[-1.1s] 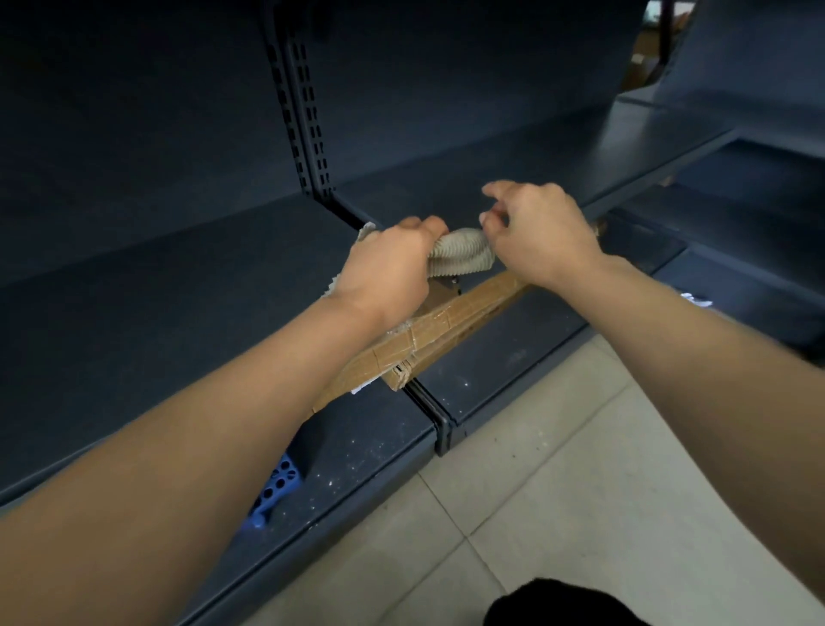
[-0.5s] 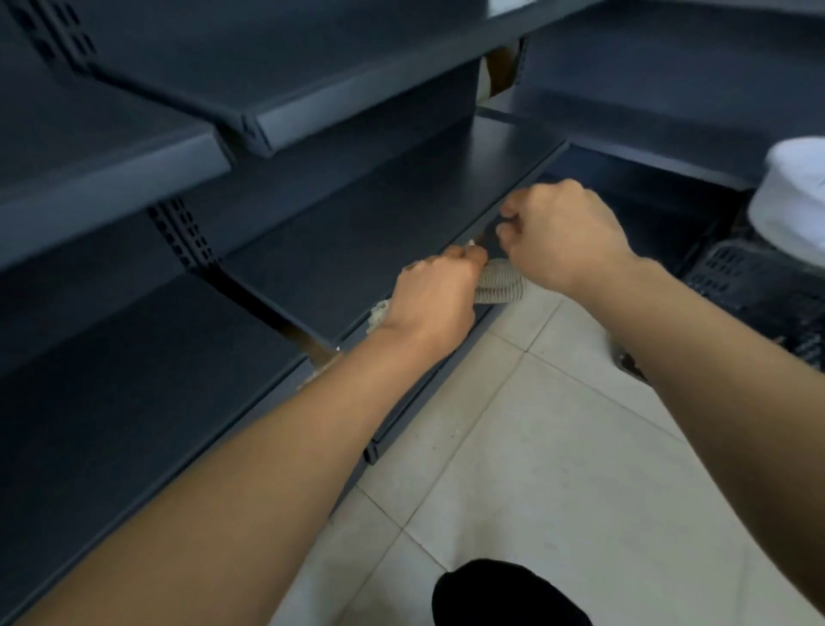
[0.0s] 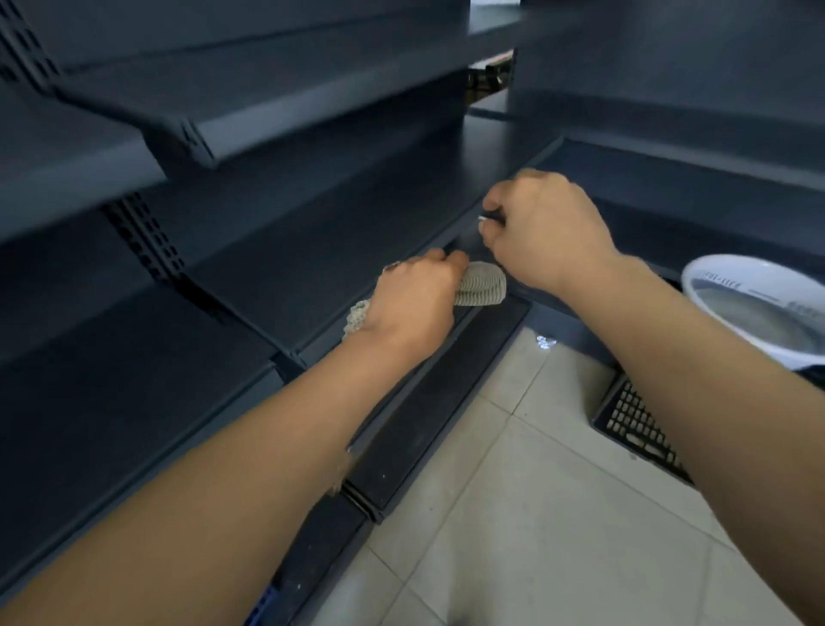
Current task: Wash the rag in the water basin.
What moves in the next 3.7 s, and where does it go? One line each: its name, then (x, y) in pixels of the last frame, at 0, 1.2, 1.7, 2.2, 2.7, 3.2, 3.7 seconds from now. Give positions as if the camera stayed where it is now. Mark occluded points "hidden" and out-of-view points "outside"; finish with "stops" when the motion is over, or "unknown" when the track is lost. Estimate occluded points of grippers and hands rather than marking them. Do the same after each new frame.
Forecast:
gray-beige ribbed rag: (458, 284) outside outside outside outside outside outside

